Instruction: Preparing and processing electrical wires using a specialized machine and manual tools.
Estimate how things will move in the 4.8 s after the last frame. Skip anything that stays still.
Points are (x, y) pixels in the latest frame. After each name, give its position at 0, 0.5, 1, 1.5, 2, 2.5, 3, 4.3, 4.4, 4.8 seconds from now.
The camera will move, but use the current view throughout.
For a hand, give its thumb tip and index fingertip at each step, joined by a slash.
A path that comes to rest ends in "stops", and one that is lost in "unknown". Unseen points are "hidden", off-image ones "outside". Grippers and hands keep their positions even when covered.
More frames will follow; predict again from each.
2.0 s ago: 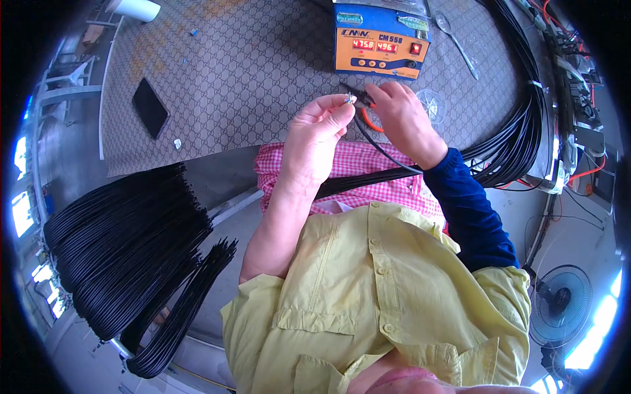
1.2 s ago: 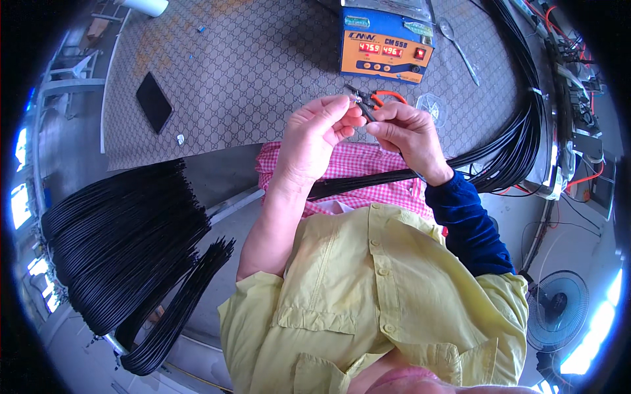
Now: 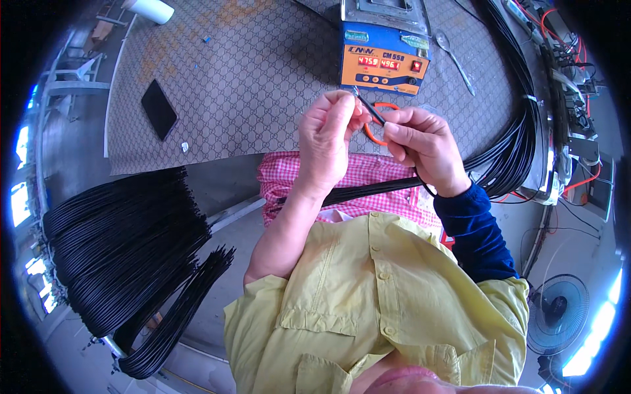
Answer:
black cable with stripped end: (376, 114) (392, 103) (417, 19) (413, 15) (412, 15) (414, 51) (408, 80) (396, 100) (396, 101) (397, 91)
right hand: (392, 124)/(387, 120) (408, 111)/(403, 107) (424, 28)/(424, 23) (421, 20)/(419, 17) (420, 18)/(419, 16) (422, 59)/(420, 51) (417, 89)/(415, 81) (407, 106)/(400, 99) (409, 106)/(401, 100) (414, 98)/(406, 89)

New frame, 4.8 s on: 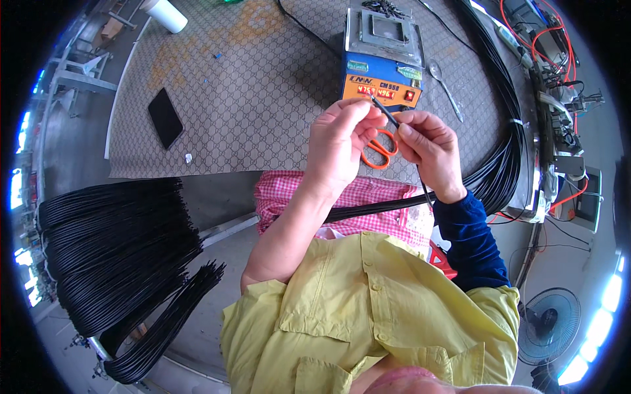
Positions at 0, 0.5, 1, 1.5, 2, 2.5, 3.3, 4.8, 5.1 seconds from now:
black cable with stripped end: (391, 119) (411, 59) (407, 45) (406, 44) (410, 47) (410, 83) (417, 176) (432, 201) (390, 220)
left hand: (361, 102)/(369, 101) (355, 104)/(365, 102) (349, 120)/(356, 117) (348, 121)/(354, 117) (352, 118)/(357, 118) (360, 116)/(367, 113) (391, 152)/(404, 163) (417, 187)/(426, 179) (375, 193)/(383, 185)
right hand: (406, 125)/(400, 117) (422, 68)/(416, 61) (414, 46)/(414, 44) (414, 46)/(413, 45) (419, 51)/(416, 49) (423, 85)/(411, 81) (420, 179)/(417, 170) (434, 211)/(432, 201) (408, 181)/(407, 173)

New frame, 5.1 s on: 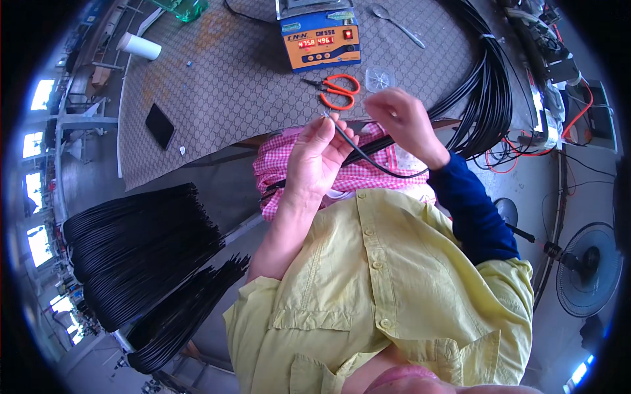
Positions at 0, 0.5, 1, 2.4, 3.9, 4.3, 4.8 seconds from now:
orange-handled scissors: (333, 90) (334, 91) (352, 133) (331, 100) (338, 98) stops
black cable with stripped end: (353, 146) (330, 156) (336, 157) (336, 155) (333, 155) (334, 140) (347, 160)
left hand: (327, 121)/(335, 114) (301, 133)/(311, 122) (306, 126)/(317, 120) (308, 128)/(315, 123) (380, 173)/(383, 164) (343, 176)/(344, 168) (312, 164)/(320, 172)
right hand: (371, 110)/(368, 103) (340, 93)/(333, 77) (336, 139)/(329, 133) (345, 99)/(339, 89) (341, 148)/(339, 147) (343, 141)/(341, 143) (351, 159)/(349, 152)

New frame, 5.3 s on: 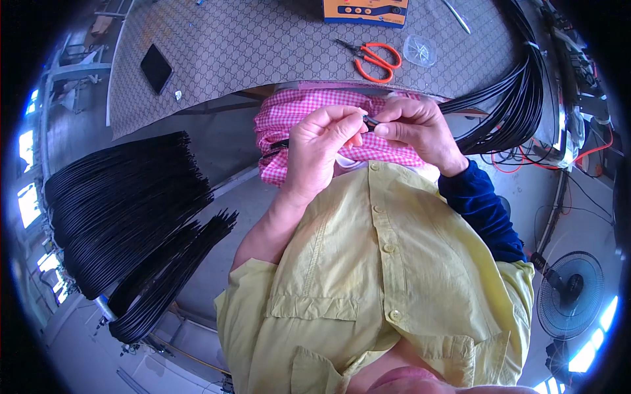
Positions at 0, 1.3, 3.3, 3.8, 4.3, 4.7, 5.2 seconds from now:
black cable with stripped end: (373, 121) (380, 114) (382, 107) (379, 107) (382, 106) stops
left hand: (356, 121)/(362, 113) (350, 95)/(366, 103) (365, 105)/(367, 99) (363, 100)/(363, 99) (351, 90)/(366, 100) (354, 91)/(366, 100) (358, 90)/(371, 101)
right hand: (380, 131)/(379, 125) (388, 120)/(385, 120) (377, 115)/(390, 112) (383, 117)/(386, 110) (387, 113)/(388, 110) (386, 116)/(386, 111) (393, 107)/(388, 108)

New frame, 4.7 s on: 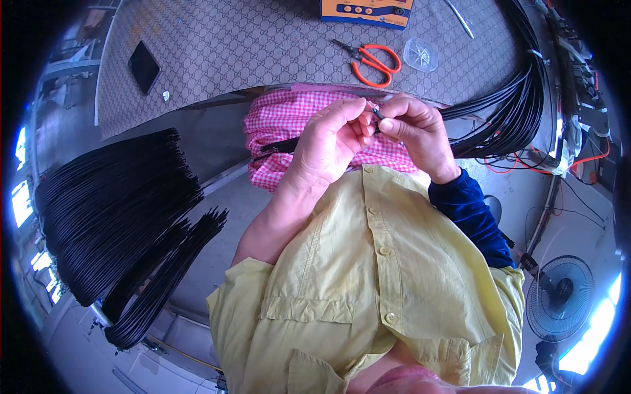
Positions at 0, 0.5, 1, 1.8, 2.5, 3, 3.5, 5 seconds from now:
black cable with stripped end: (381, 115) (383, 112) (381, 108) (440, 58) (434, 56) (437, 58) (445, 48) (409, 7)
left hand: (350, 98)/(363, 107) (354, 97)/(368, 109) (354, 100)/(366, 100) (354, 103)/(363, 97) (350, 103)/(357, 99) (349, 105)/(352, 103) (353, 101)/(358, 96) (365, 17)/(382, 22)
right hand: (383, 124)/(383, 119) (391, 115)/(385, 115) (390, 112)/(386, 111) (446, 65)/(447, 58) (445, 61)/(443, 60) (446, 59)/(446, 56) (454, 54)/(448, 48) (419, 8)/outside

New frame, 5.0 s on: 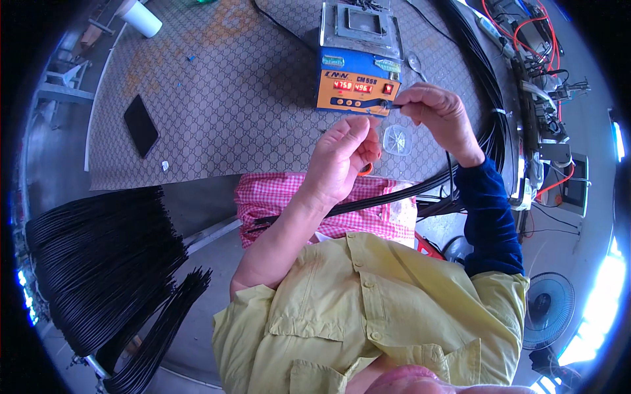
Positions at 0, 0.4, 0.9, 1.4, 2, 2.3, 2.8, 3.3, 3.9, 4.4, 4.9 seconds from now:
black cable with stripped end: (396, 106) (390, 32) (383, 25) (381, 26) (387, 25) (387, 25) (388, 25) (389, 24) (390, 27) stops
left hand: (361, 122)/(374, 124) (349, 148)/(354, 148) (340, 150)/(347, 150) (341, 150)/(346, 149) (341, 149)/(346, 148) (341, 149)/(346, 148) (344, 151)/(345, 149) (343, 152)/(345, 150) (341, 156)/(344, 155) unknown
right hand: (405, 108)/(398, 100) (400, 31)/(396, 26) (389, 23)/(387, 20) (387, 22)/(385, 21) (395, 21)/(391, 19) (393, 21)/(389, 18) (397, 22)/(390, 20) (397, 23)/(393, 20) (394, 26)/(394, 23) (392, 26)/(391, 28) (391, 29)/(390, 29)

